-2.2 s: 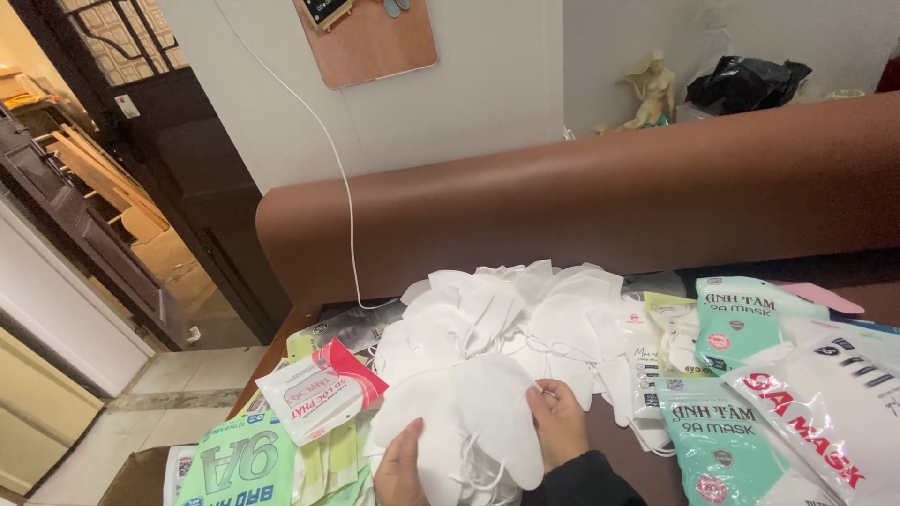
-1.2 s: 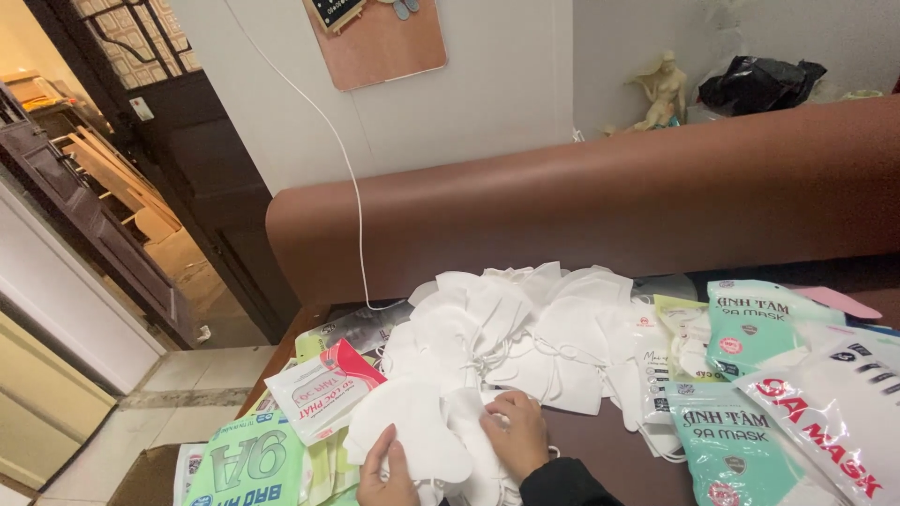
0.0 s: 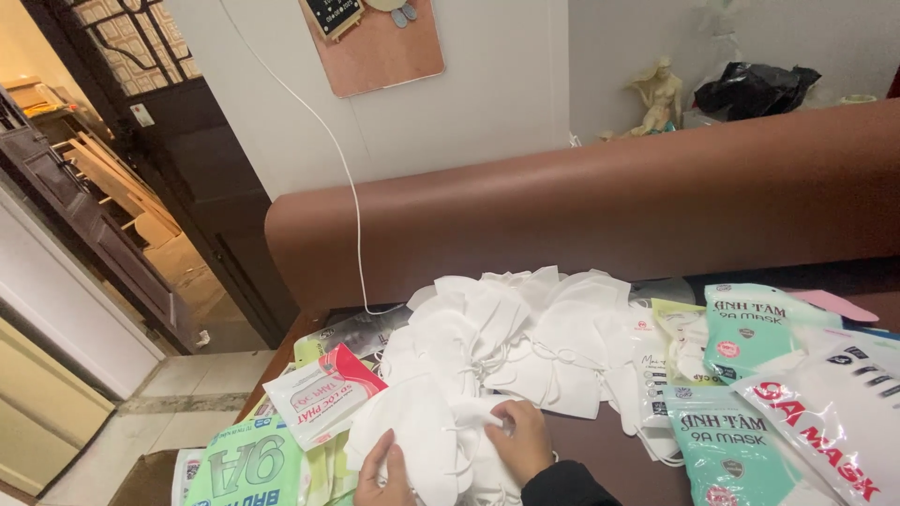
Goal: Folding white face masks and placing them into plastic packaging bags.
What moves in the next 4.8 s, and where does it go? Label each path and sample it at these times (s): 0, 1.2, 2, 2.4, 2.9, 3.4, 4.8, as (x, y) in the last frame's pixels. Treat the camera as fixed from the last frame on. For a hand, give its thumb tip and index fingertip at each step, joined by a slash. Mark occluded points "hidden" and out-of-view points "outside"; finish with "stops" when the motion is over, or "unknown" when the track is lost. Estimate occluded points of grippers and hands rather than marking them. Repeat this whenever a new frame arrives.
stack of white face masks: (408, 439) (416, 439) (419, 438) (416, 436) (435, 442) (417, 440) (414, 441)
white face mask: hidden (486, 423) (489, 420) (523, 393) (440, 433) hidden hidden
left hand: (395, 448)/(390, 435) (390, 442)/(393, 429) (395, 441)/(395, 430) (394, 441)/(391, 438) (416, 438)/(412, 441) (390, 442)/(381, 436) (394, 452)/(388, 440)
right hand: (489, 427)/(494, 414) (492, 434)/(503, 412) (485, 438)/(492, 419) (537, 386)/(542, 375) (497, 406)/(499, 385) (495, 424)/(497, 415) (498, 430)/(500, 421)

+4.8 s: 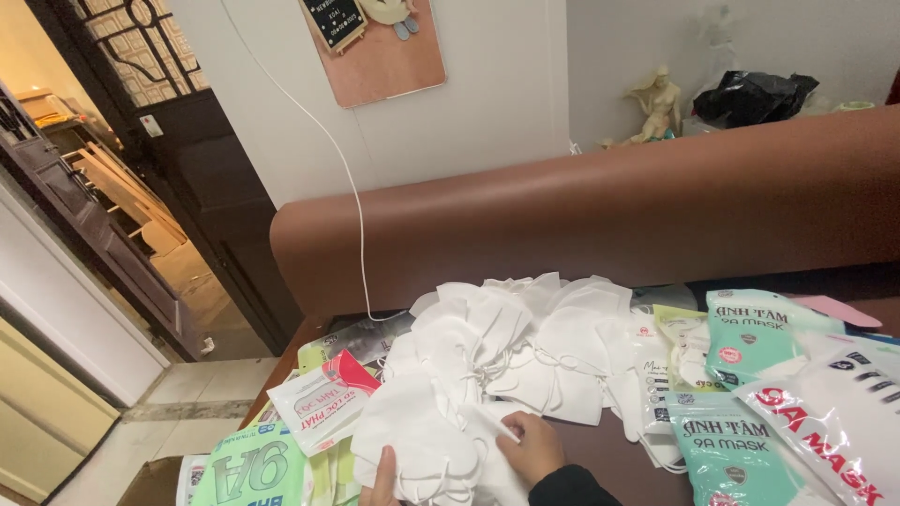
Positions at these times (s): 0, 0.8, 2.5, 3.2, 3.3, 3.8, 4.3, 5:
stack of white face masks: (416, 447) (437, 451) (426, 448) (432, 451) (435, 456) (451, 456) (437, 445) (449, 461)
white face mask: hidden hidden (492, 424) (490, 385) (465, 403) (452, 427) hidden hidden
white face mask: hidden hidden hidden hidden hidden (507, 428) (507, 413) (467, 429)
left hand: (396, 458)/(390, 447) (410, 449)/(397, 439) (410, 462)/(399, 453) (412, 447)/(394, 437) (412, 443)/(405, 439) (441, 445)/(392, 436) (423, 449)/(403, 440) (443, 447)/(434, 439)
right hand: (501, 437)/(502, 427) (503, 418)/(509, 394) (490, 430)/(502, 424) (512, 404)/(515, 404) (493, 417)/(502, 423) (509, 434)/(526, 411) (537, 399)/(538, 397) (492, 417)/(484, 415)

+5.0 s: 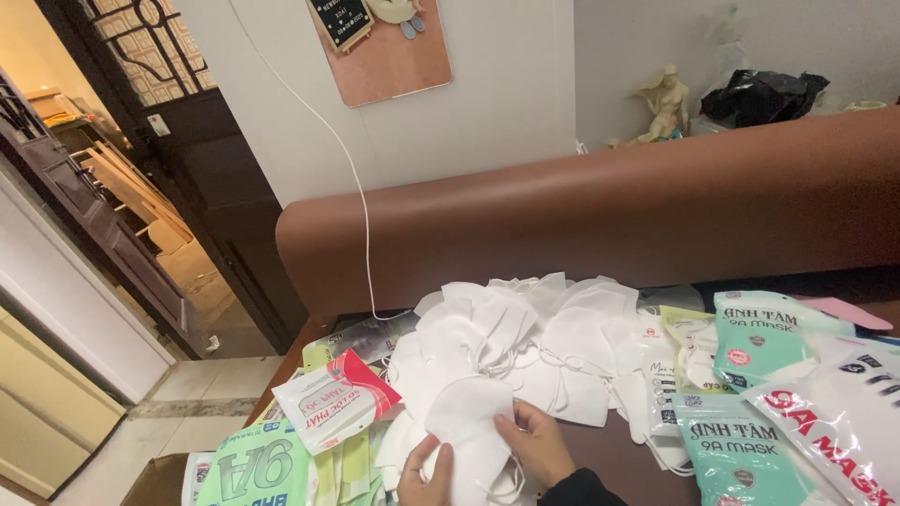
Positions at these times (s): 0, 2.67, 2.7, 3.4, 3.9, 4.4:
stack of white face masks: (453, 461) hidden hidden (529, 430) (526, 437) (506, 424)
right hand: (496, 417)/(488, 415) (475, 451)/(473, 409) (473, 455)/(469, 411) (554, 455)/(551, 421) (536, 460)/(536, 442) (531, 458)/(527, 426)

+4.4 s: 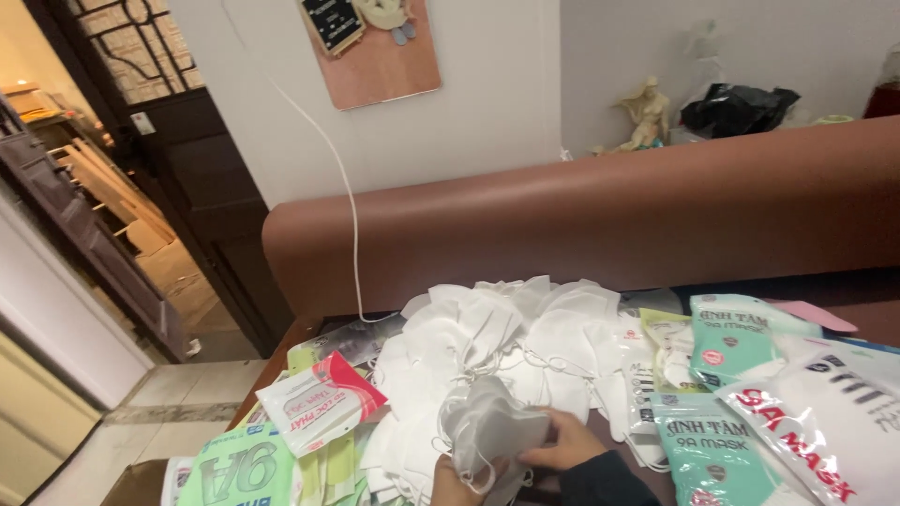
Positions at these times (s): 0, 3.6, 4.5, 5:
stack of white face masks: (492, 424) (446, 434) stops
right hand: (517, 458)/(513, 426) (489, 445)/(483, 421) (496, 429)/(483, 410) (488, 446)/(477, 423)

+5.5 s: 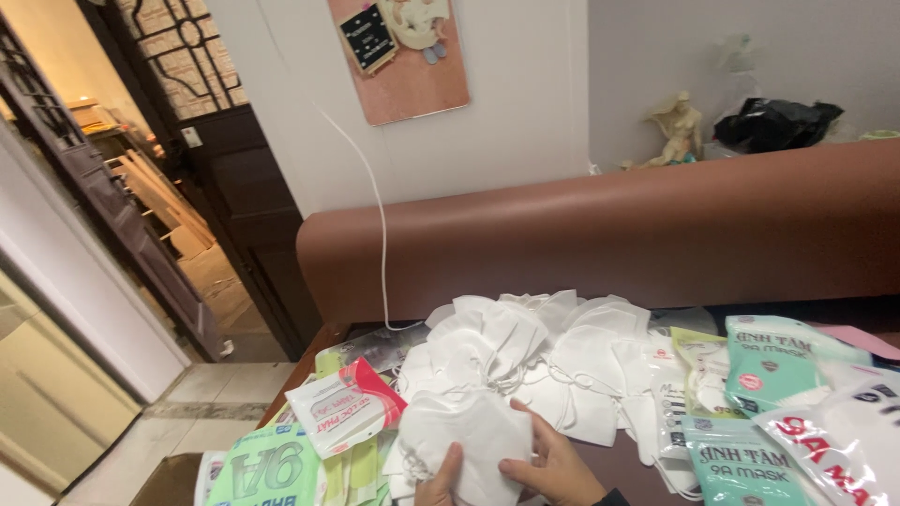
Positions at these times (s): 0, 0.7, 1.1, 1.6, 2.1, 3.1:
stack of white face masks: (467, 441) (508, 424) (499, 426) (502, 461) (518, 460) (524, 450)
red and white plastic mask bag: (345, 408) (342, 404) (359, 399) (417, 455) (425, 472) (446, 461)
left hand: (457, 445)/(462, 426) (359, 431)/(346, 418) (366, 429)/(371, 416) (460, 478)/(445, 471) (464, 495)/(462, 485) (503, 452)/(498, 449)
right hand: (502, 461)/(512, 404) (526, 439)/(532, 420) (520, 444)/(518, 424) (533, 474)/(518, 448) (537, 464)/(524, 451) (530, 468)/(524, 443)

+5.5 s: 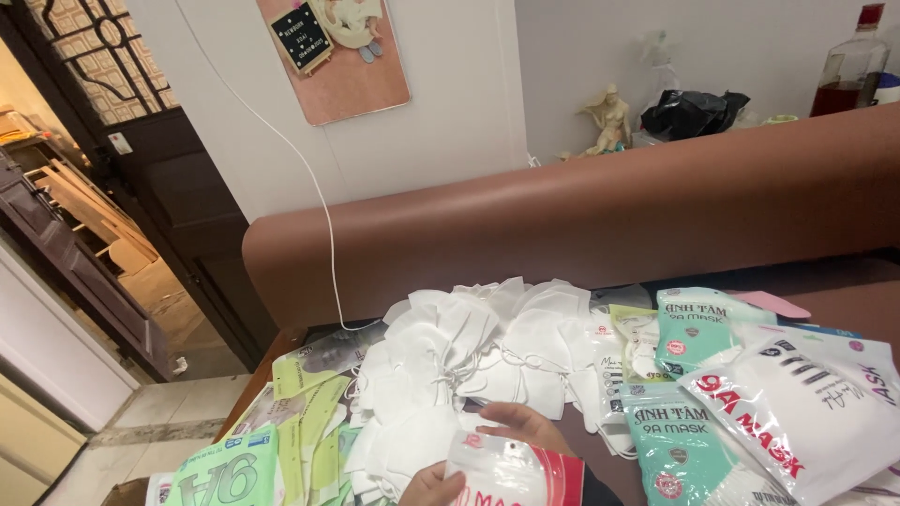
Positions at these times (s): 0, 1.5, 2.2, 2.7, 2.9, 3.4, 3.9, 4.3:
red and white plastic mask bag: (513, 475) (497, 436) (651, 322) (744, 362) stops
small bunch of white face masks: hidden hidden (425, 440) (429, 432) (431, 443) (472, 452) (491, 429) (476, 442)
right hand: (501, 428)/(485, 416) (517, 404)/(517, 408) (661, 371)/(670, 360) (658, 386)/(628, 388) (562, 382)/(553, 376) (488, 432)/(489, 420) (536, 395)/(524, 391) (502, 411)/(488, 411)

